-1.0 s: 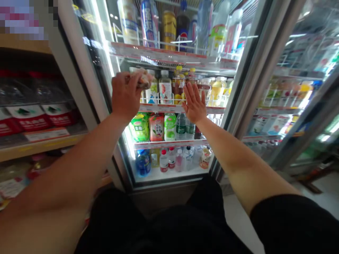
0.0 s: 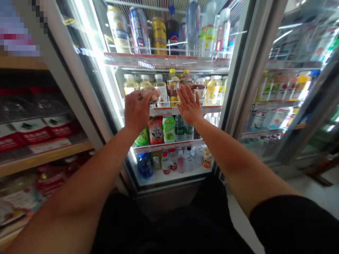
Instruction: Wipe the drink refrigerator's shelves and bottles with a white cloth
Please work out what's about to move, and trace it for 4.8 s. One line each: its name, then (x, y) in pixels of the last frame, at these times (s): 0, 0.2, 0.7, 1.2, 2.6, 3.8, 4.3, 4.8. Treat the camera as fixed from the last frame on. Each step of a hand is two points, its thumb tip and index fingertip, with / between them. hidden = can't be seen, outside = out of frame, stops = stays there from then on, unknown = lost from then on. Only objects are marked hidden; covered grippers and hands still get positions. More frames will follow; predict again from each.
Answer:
crumpled off-white cloth: (151, 94) (162, 114) (160, 111) (150, 99) (163, 105) (173, 91) (176, 87) (186, 89)
left hand: (149, 106)/(153, 97) (155, 115)/(163, 110) (152, 113)/(160, 107) (145, 107)/(150, 99) (161, 115)/(160, 105) (149, 123)/(146, 109) stops

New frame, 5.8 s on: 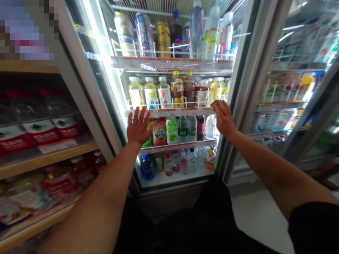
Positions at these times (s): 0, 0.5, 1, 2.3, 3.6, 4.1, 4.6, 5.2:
crumpled off-white cloth: (216, 106) (197, 113) (175, 122) (178, 121) (207, 118) (190, 116) (168, 118) (161, 113)
right hand: (218, 113)/(212, 103) (202, 116)/(193, 108) (179, 124)/(168, 122) (184, 122)/(172, 121) (213, 120)/(204, 113) (196, 120)/(185, 114) (173, 122)/(162, 120) (164, 122)/(156, 121)

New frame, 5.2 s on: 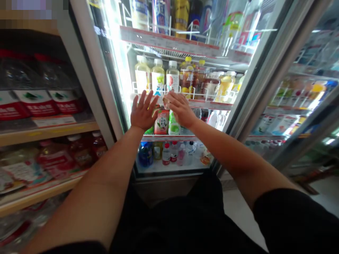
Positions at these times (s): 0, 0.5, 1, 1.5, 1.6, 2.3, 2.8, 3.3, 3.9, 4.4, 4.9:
crumpled off-white cloth: (168, 100) (173, 108) (188, 113) (205, 109) (217, 97) (199, 116) (184, 104) (175, 66) (180, 70) (208, 79) (214, 107)
right hand: (170, 111)/(162, 109) (177, 109)/(168, 108) (194, 114)/(184, 113) (211, 112)/(201, 108) (219, 108)/(211, 100) (206, 118)/(196, 113) (190, 108)/(178, 103) (180, 79)/(169, 65) (186, 80)/(173, 68) (213, 85)/(203, 76) (217, 113)/(209, 104)

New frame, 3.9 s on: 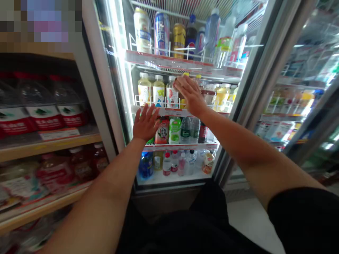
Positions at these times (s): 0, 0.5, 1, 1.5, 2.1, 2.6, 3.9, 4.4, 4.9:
crumpled off-white cloth: (180, 85) (205, 92) (213, 116) (182, 115) (166, 108) (166, 92) (157, 92) (169, 97) (182, 98)
left hand: (159, 122)/(159, 109) (159, 122)/(159, 109) (160, 122)/(159, 109) (159, 122)/(159, 108) (172, 125)/(175, 113) (172, 105)/(176, 94) (163, 98)/(156, 87) (170, 105)/(175, 95) (181, 101)/(187, 97)
right hand: (185, 93)/(173, 83) (210, 97)/(201, 89) (215, 122)/(208, 113) (189, 124)/(177, 117) (182, 106)/(179, 88) (196, 109)/(196, 96) stops

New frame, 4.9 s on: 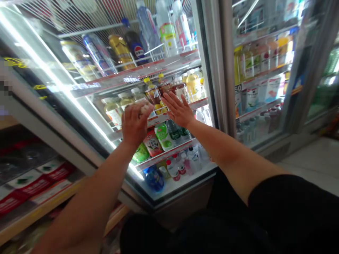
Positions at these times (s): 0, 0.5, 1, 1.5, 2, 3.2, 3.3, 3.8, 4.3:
crumpled off-white cloth: (145, 109) (155, 102) (132, 77) (116, 86) (138, 115) (120, 136) (142, 146) (143, 155) (151, 143)
left hand: (145, 113)/(149, 105) (151, 110)/(157, 104) (152, 99)/(145, 82) (142, 107)/(136, 92) (147, 130)/(144, 117) (138, 149)/(133, 134) (145, 157)/(145, 144) (142, 163)/(147, 152) (153, 154)/(156, 146)

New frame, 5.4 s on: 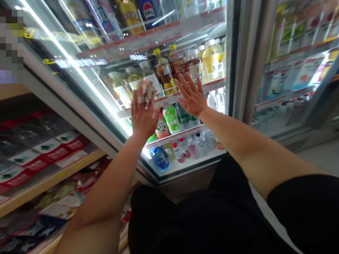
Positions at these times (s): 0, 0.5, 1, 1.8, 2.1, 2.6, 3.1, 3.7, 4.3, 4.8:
crumpled off-white cloth: (146, 92) (157, 85) (124, 87) (129, 131) (126, 111) (121, 82) (119, 79) (117, 83) (147, 67) (167, 63)
left hand: (159, 112)/(155, 95) (161, 102)/(157, 84) (139, 104)/(131, 86) (133, 140)/(141, 135) (123, 138)/(123, 128) (136, 128)/(125, 116) stops
right hand: (180, 99)/(174, 79) (181, 102)/(177, 84) (182, 102)/(176, 85) (142, 130)/(127, 132) (134, 115)/(123, 113) (131, 96)/(119, 89) (138, 90)/(119, 85) (131, 81)/(112, 80) (159, 76)/(148, 71) (178, 72)/(167, 66)

